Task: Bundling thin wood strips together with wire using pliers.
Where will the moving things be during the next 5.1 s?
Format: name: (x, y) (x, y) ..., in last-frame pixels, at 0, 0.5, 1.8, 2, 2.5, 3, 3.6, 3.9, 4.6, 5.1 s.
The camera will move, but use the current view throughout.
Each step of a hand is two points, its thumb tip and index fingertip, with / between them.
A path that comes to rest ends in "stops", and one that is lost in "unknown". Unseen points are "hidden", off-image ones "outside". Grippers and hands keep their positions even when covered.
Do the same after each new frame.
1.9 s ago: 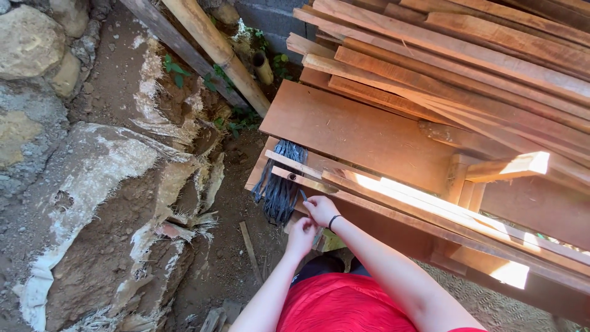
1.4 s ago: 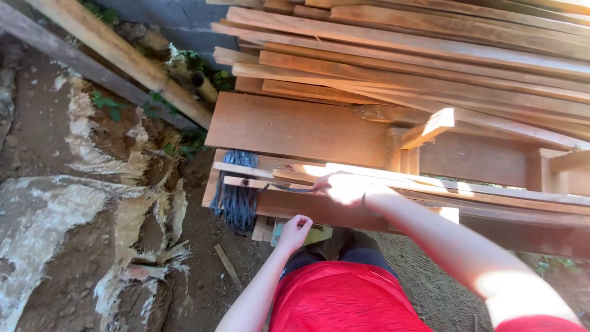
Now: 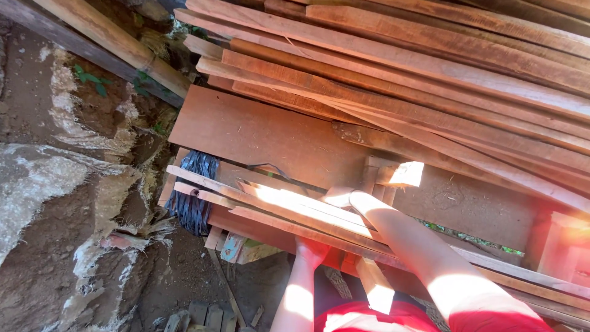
black plastic tie strip: (286, 177) (319, 191) (314, 219) (320, 211) (327, 208) (322, 209) (323, 211) (327, 205) (328, 205) (325, 214)
left hand: (304, 223)/(318, 223) (312, 235)/(327, 237) (311, 210)/(311, 225) (320, 178)/(319, 193) (312, 177)/(318, 181) (320, 211)/(315, 213) (318, 225)/(317, 226) (321, 211)/(323, 216) stops
right hand: (319, 200)/(325, 207) (323, 186)/(328, 192) (334, 213)/(328, 209) (331, 212)/(327, 209) (326, 216)/(329, 217) (326, 210)/(327, 214) (329, 207)/(327, 212) (329, 206)/(329, 211) (326, 207)/(328, 199) (332, 219)/(326, 216)

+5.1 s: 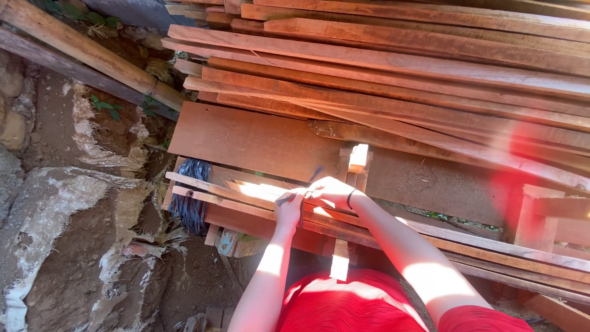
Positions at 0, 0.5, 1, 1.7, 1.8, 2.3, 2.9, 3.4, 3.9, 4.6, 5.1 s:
left hand: (304, 195)/(303, 200) (305, 192)/(304, 197) (308, 209)/(306, 211) (283, 193)/(299, 196) (286, 192)/(292, 203) (298, 201)/(302, 217) (306, 211)/(305, 209) (307, 207)/(306, 209) (306, 207)/(306, 216) (304, 179)/(303, 167) (311, 204)/(310, 213)
right hand: (310, 198)/(306, 197) (313, 191)/(306, 187) (314, 175)/(315, 187) (311, 172)/(310, 181) (312, 173)/(310, 180) (305, 172)/(305, 180) (306, 171)/(307, 177) (305, 180)/(313, 192) (307, 185)/(308, 182) (314, 187)/(314, 195) (313, 187)/(313, 196)

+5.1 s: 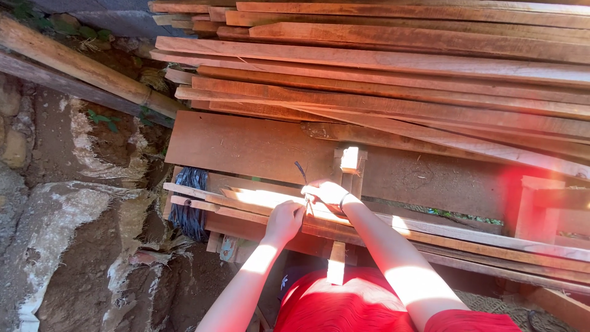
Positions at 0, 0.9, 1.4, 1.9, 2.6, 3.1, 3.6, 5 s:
black plastic tie strip: (307, 203) (309, 201) (310, 202) (308, 203) (311, 201) (307, 205) (306, 204) (302, 214)
left hand: (304, 207)/(303, 215) (306, 196)/(307, 199) (310, 199)/(307, 198) (308, 199)/(307, 198) (311, 194)/(309, 193) (302, 211)/(303, 216) (296, 204)/(294, 203) (200, 223)/(202, 223)
right hand: (304, 190)/(305, 199) (308, 190)/(309, 197) (310, 193)/(309, 192) (314, 200)/(309, 194) (312, 199)/(311, 198) (320, 196)/(321, 198) (318, 188)/(318, 185) (192, 242)/(195, 237)

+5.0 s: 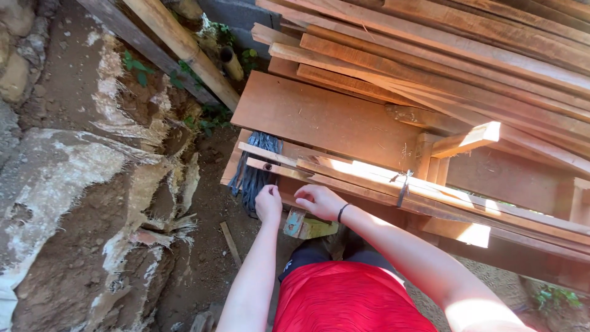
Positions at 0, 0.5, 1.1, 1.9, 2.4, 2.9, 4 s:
black plastic tie strip: hidden (303, 178) (496, 257) (547, 312) (522, 297) hidden outside
left hand: (276, 189)/(277, 190) (322, 220)/(326, 220) (467, 257)/(475, 259) outside (551, 236)/(531, 238) (566, 239)/(544, 243) outside
right hand: (298, 202)/(297, 198) (314, 184)/(306, 185) (514, 265)/(496, 256) (547, 316)/(539, 313) (533, 284)/(524, 283) (514, 276)/(512, 275) outside

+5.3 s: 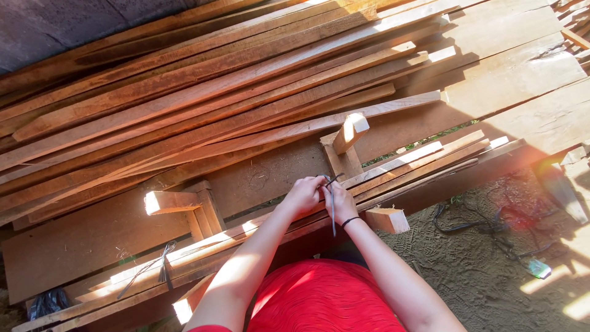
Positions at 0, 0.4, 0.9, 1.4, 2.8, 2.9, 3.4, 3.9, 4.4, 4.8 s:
black plastic tie strip: (332, 196) (310, 186) (327, 185) (331, 177) (332, 177) (332, 180) (334, 179) (325, 172) (330, 162) (327, 168)
left hand: (316, 187)/(325, 187) (295, 190)/(290, 177) (323, 194)/(327, 189) (325, 188)/(327, 185) (319, 170)/(321, 172) (320, 167)/(323, 169) (320, 168)/(324, 171) (317, 159)/(304, 172) (308, 167)/(321, 161) (323, 183)/(328, 179)
right hand: (326, 189)/(322, 191) (325, 188)/(322, 195) (330, 185)/(326, 194) (332, 182)/(331, 179) (339, 183)/(334, 195) (342, 186)/(337, 199) (345, 187)/(342, 203) (328, 174)/(329, 178) (328, 175)/(328, 184) (327, 178)/(327, 185)

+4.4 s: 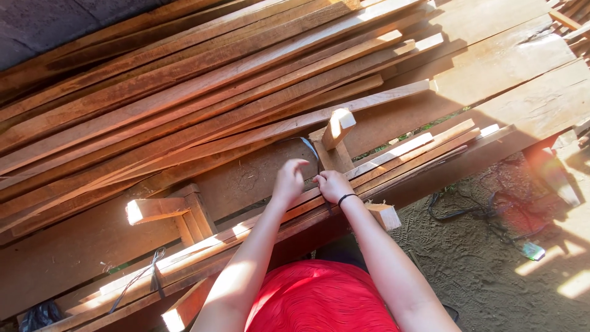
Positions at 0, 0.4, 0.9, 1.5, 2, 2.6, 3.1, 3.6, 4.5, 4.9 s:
bundle of thin wood strips: (281, 219) (281, 219) (281, 219) (281, 219) (281, 219) (281, 219) (281, 219) (281, 219) (240, 279) (232, 270)
black plastic tie strip: (318, 166) (317, 172) (321, 171) (323, 174) (324, 178) (321, 181) (319, 186) (311, 175) stops
left hand: (297, 170)/(309, 164) (314, 185)/(318, 181) (318, 190)/(320, 182) (318, 187)/(320, 185) (319, 182)/(320, 181) (317, 174)/(315, 177) (312, 174)/(309, 175) (270, 197)/(266, 200) (261, 264)/(246, 227) (255, 256)/(238, 219)
right hand: (317, 177)/(318, 187) (316, 181)/(317, 188) (318, 180)/(316, 186) (324, 187)/(315, 182) (326, 188)/(323, 188) (327, 181)/(321, 179) (336, 196)/(331, 195) (302, 228)/(304, 196) (307, 241)/(291, 205) (294, 231)/(285, 197)

